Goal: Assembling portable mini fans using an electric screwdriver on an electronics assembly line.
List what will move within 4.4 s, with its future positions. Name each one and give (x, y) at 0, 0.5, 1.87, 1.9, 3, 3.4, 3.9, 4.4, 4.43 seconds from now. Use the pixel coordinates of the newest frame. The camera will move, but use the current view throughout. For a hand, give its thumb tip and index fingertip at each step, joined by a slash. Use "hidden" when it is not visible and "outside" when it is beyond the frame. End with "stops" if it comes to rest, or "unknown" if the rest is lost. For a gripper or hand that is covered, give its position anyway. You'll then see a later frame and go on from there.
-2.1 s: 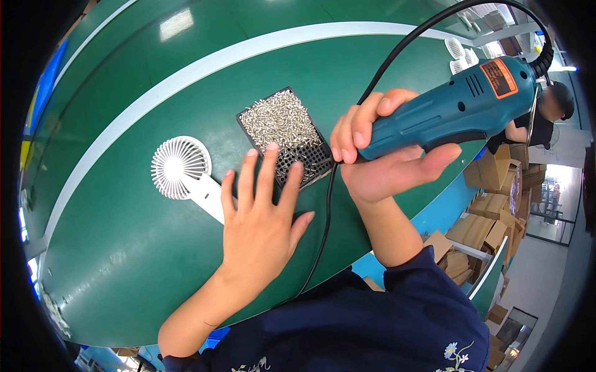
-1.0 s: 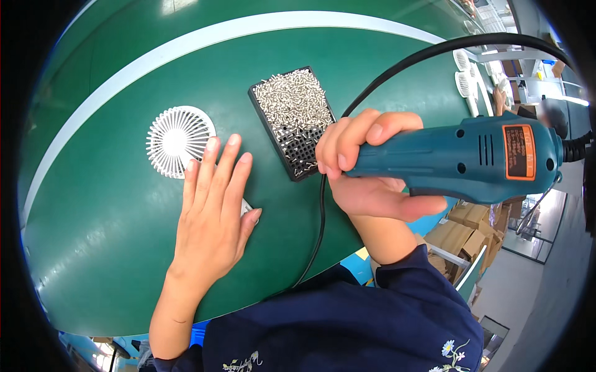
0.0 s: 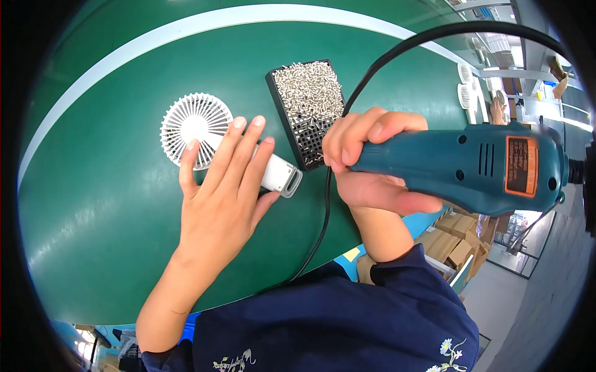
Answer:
teal electric screwdriver: (452, 163) (452, 201) (466, 180) (455, 174) (390, 160) (409, 172) (382, 180) (465, 159) (470, 159)
white handheld mini fan: (222, 148) (226, 146) (232, 138) (232, 140) outside stops
white handheld mini fan: hidden hidden hidden hidden hidden hidden hidden (88, 106) (104, 114)
left hand: (264, 194)/(265, 146) (270, 189)/(267, 151) (274, 190)/(281, 153) (272, 192)/(285, 155) unknown
right hand: (439, 231)/(379, 131) (478, 262)/(438, 174) (473, 239)/(427, 159) (475, 224)/(430, 150) (388, 194)/(341, 150) (378, 220)/(341, 164) (368, 210)/(328, 166) (477, 196)/(432, 139) (480, 195)/(436, 138)

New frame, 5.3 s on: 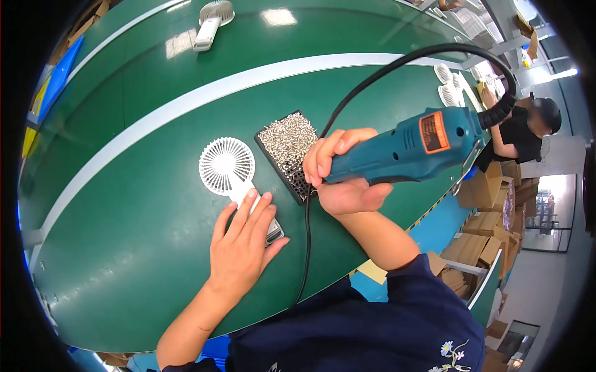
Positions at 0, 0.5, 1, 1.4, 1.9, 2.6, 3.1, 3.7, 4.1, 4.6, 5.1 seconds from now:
teal electric screwdriver: (400, 153) (400, 145) (397, 143) (394, 171) (392, 226) (399, 217) (408, 155) (404, 211) (402, 215) (387, 255) (369, 262)
white handheld mini fan: (238, 188) (238, 186) (237, 187) (238, 185) (239, 183) (242, 183) (242, 181) (241, 183) (247, 180) (258, 177) (261, 174)
left hand: (279, 240)/(269, 207) (281, 236)/(271, 200) (281, 235)/(271, 200) (282, 234)/(267, 191) (284, 231)/(271, 190) (287, 232)/(279, 200) (275, 231)/(277, 224) (287, 237)/(279, 227) (282, 245)/(278, 202) (287, 234)/(279, 190) (293, 232)/(280, 189)
right hand: (397, 198)/(335, 142) (414, 186)/(346, 137) (412, 178)/(345, 132) (388, 226)/(333, 156) (410, 279)/(335, 213) (414, 265)/(344, 205) (432, 189)/(364, 141) (444, 255)/(367, 206) (428, 261)/(357, 210) (401, 300)/(336, 240) (372, 307)/(306, 242)

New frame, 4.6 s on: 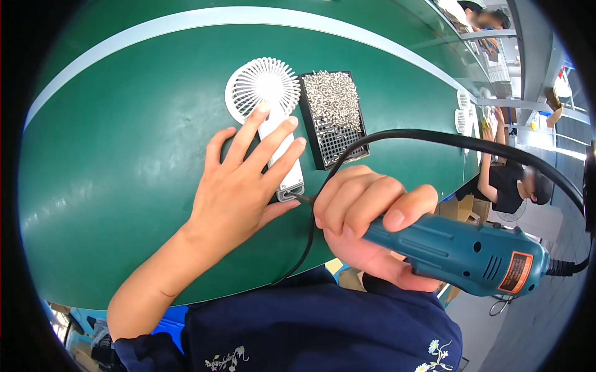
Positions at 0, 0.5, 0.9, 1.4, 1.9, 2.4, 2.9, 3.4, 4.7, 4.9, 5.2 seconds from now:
teal electric screwdriver: (442, 247) (424, 252) (446, 199) (413, 181) (294, 227) (261, 135) (171, 120) (176, 68) hidden hidden hidden
white handheld mini fan: (274, 126) (274, 124) (274, 123) outside stops
left hand: (284, 201)/(297, 147) (292, 200)/(298, 147) (284, 211)/(300, 154) (262, 102)/(271, 61) unknown
right hand: (431, 297)/(403, 221) (400, 301)/(359, 215) (447, 243)/(414, 181) (413, 219)/(367, 168) (288, 258)/(262, 189) (261, 183)/(265, 133) (223, 205)/(212, 145) (259, 246)/(245, 233) (158, 253)/(178, 240) (148, 260)/(168, 245) (141, 270)/(162, 255)

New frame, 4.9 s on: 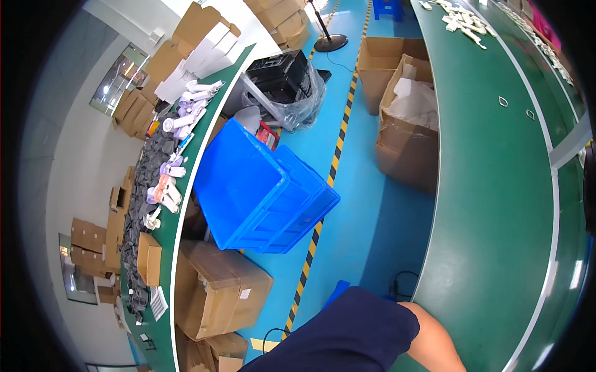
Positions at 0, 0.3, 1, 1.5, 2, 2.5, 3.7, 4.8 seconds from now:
teal electric screwdriver: hidden hidden outside outside outside outside (517, 337) outside
left hand: outside outside outside outside outside outside (505, 344)/(514, 331) (567, 201)/(572, 188)
right hand: outside outside outside (383, 330)/(361, 347) (336, 353)/(328, 366) (352, 371)/outside outside/(498, 369) outside

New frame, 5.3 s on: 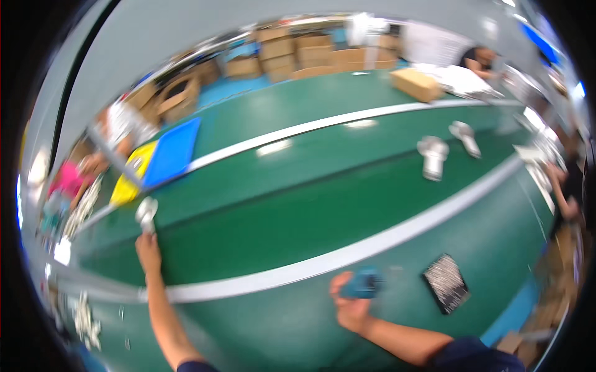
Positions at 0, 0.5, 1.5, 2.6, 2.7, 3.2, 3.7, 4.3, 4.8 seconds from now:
teal electric screwdriver: (359, 286) (368, 270) (514, 276) (491, 308) (490, 316) (489, 323) (482, 320) (504, 298) (502, 287)
white handheld mini fan: (146, 218) (277, 276) (406, 298) (409, 303) (410, 303) (409, 304) (408, 303) (411, 301) (413, 302)
left hand: (154, 237)/(151, 237) (293, 302)/(287, 303) (418, 332)/(418, 306) (427, 338)/(425, 333) (427, 337)/(424, 334) (409, 341)/(421, 314) (412, 336)/(421, 312) (413, 337)/(421, 321) (411, 335)/(419, 326)
right hand: (331, 295)/(337, 287) (351, 289)/(365, 262) (528, 294)/(509, 254) (516, 311)/(493, 286) (511, 323)/(492, 299) (509, 335)/(498, 303) (499, 338)/(480, 306) (522, 315)/(509, 278) (519, 303)/(492, 268)

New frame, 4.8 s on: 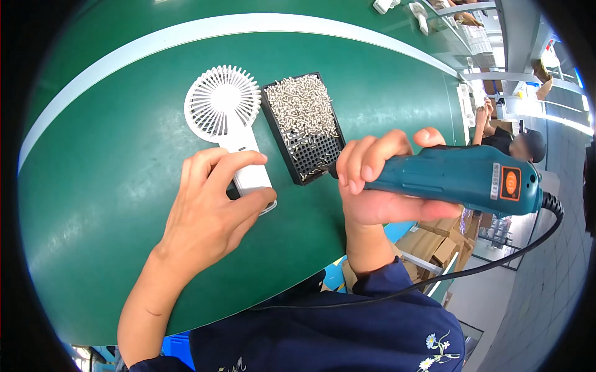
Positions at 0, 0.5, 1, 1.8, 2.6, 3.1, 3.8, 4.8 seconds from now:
teal electric screwdriver: (438, 175) (438, 205) (428, 209) (424, 275) (397, 275) (436, 225) (410, 196) (422, 191)
white handheld mini fan: (235, 135) (221, 138) (224, 141) (225, 152) (209, 160) (212, 115) outside outside
left hand: (251, 213)/(263, 199) (278, 217)/(285, 192) (280, 221)/(277, 210) (265, 212)/(266, 201) (263, 210)/(266, 196) (257, 199)/(266, 154) (265, 211)/(267, 196) (270, 220)/(267, 216)
right hand: (462, 223)/(427, 127) (479, 242)/(465, 163) (471, 238)/(446, 161) (437, 318)/(453, 240) (403, 331)/(366, 242) (448, 269)/(438, 185) (419, 245)/(348, 162) (441, 222)/(402, 163)

